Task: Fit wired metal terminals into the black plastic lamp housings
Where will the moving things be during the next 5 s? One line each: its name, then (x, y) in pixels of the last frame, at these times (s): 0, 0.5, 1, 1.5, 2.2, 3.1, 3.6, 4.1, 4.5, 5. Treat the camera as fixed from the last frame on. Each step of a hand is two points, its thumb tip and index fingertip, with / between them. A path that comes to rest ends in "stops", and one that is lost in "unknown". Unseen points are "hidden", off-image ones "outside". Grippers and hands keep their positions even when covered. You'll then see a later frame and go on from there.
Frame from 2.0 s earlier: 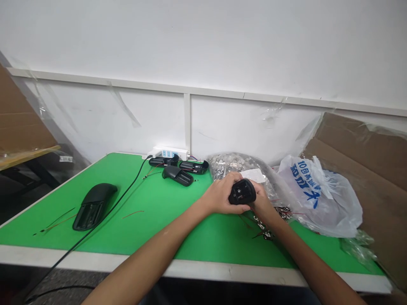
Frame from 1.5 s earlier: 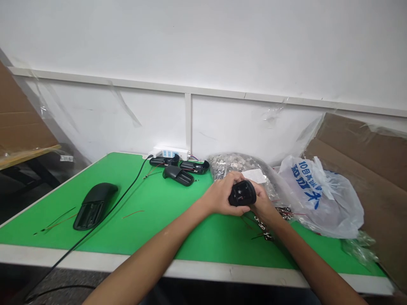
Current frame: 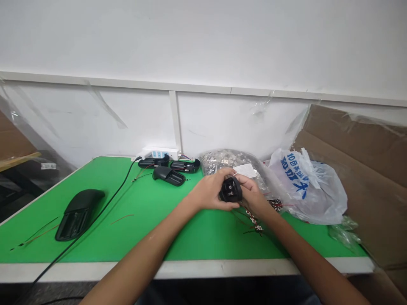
black plastic lamp housing: (231, 190) (229, 181) (214, 187) (212, 193) (212, 193) (213, 195) (214, 196) (216, 197) (217, 199) (214, 196)
left hand: (238, 208)/(235, 175) (235, 197)/(235, 170) (208, 159)/(222, 169) (209, 161)/(226, 170) (212, 162)/(226, 172) (212, 162)/(224, 176) (216, 162)/(228, 179) (221, 167)/(234, 182) (220, 172)/(235, 185) (211, 161)/(228, 178)
right hand: (231, 183)/(231, 190) (233, 176)/(232, 182) (224, 181)/(223, 187) (223, 187)/(224, 193) (222, 190)/(221, 195) (222, 190)/(222, 196) (222, 194)/(221, 199) (224, 197)/(219, 201) (225, 199)/(216, 202) (222, 195)/(218, 196)

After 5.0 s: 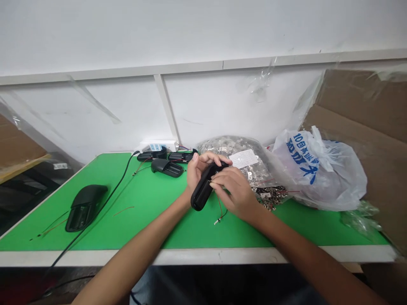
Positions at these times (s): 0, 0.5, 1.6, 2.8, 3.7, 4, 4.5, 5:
black plastic lamp housing: (205, 186) (206, 183) (209, 182) (218, 172) (205, 125) (207, 80) hidden hidden
left hand: (198, 149)/(219, 167) (194, 149)/(210, 164) (200, 153)/(213, 162) (209, 157)/(209, 161) unknown
right hand: (214, 185)/(210, 186) (214, 178)/(212, 181) (214, 177)/(213, 180) (221, 175)/(220, 171) (229, 118)/(221, 129) outside/(220, 83) unknown

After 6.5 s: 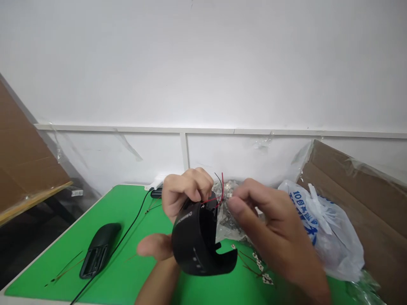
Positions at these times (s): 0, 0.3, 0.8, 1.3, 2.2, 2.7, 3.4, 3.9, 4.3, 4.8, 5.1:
black plastic lamp housing: (200, 237) (196, 238) (186, 245) (191, 224) (146, 171) (181, 169) (216, 187) (211, 205) (205, 197) (215, 203) (216, 205)
metal terminal with red wire: (219, 200) (222, 196) (193, 208) (205, 195) (175, 170) (206, 177) hidden hidden (212, 205) hidden hidden
left hand: (106, 302)/(201, 206) (101, 285)/(199, 212) (88, 276)/(186, 217) (134, 228)/(188, 207) (107, 162)/(155, 169) (141, 159)/(186, 169) (199, 171)/(215, 187) (205, 189)/(213, 201) (200, 185)/(209, 192) (208, 191)/(219, 199) (209, 194)/(220, 196)
right hand: (233, 197)/(240, 218) (210, 205)/(222, 224) (199, 214)/(202, 229) (202, 203)/(205, 218) (215, 244)/(213, 247) (246, 272)/(234, 246) (243, 252)/(243, 247) (234, 233)/(230, 231) (213, 204)/(208, 202) (220, 206)/(216, 207) (218, 209)/(214, 208)

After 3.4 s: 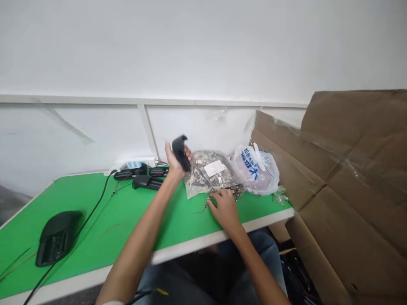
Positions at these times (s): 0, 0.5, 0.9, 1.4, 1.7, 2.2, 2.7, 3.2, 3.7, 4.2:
black plastic lamp housing: (181, 153) (179, 173) (173, 168) (183, 171) (184, 172) (184, 173) stops
metal terminal with red wire: hidden hidden (180, 171) hidden hidden hidden hidden hidden hidden (188, 175)
left hand: (162, 141)/(180, 152) (171, 160)/(180, 169) (166, 158)/(176, 163) (175, 162)/(187, 169) (176, 164)/(188, 167) (178, 163)/(187, 166) (179, 164)/(187, 169) (179, 164)/(188, 169) (178, 167)/(189, 174) (177, 164)/(191, 171)
right hand: (209, 202)/(210, 199) (201, 187)/(198, 188) (180, 170)/(176, 170) (187, 172)/(184, 173) (186, 175)/(183, 175) (187, 176)/(182, 176) (188, 176)/(183, 177) (187, 177)/(183, 178) (188, 179)/(185, 181) (188, 176)/(184, 177)

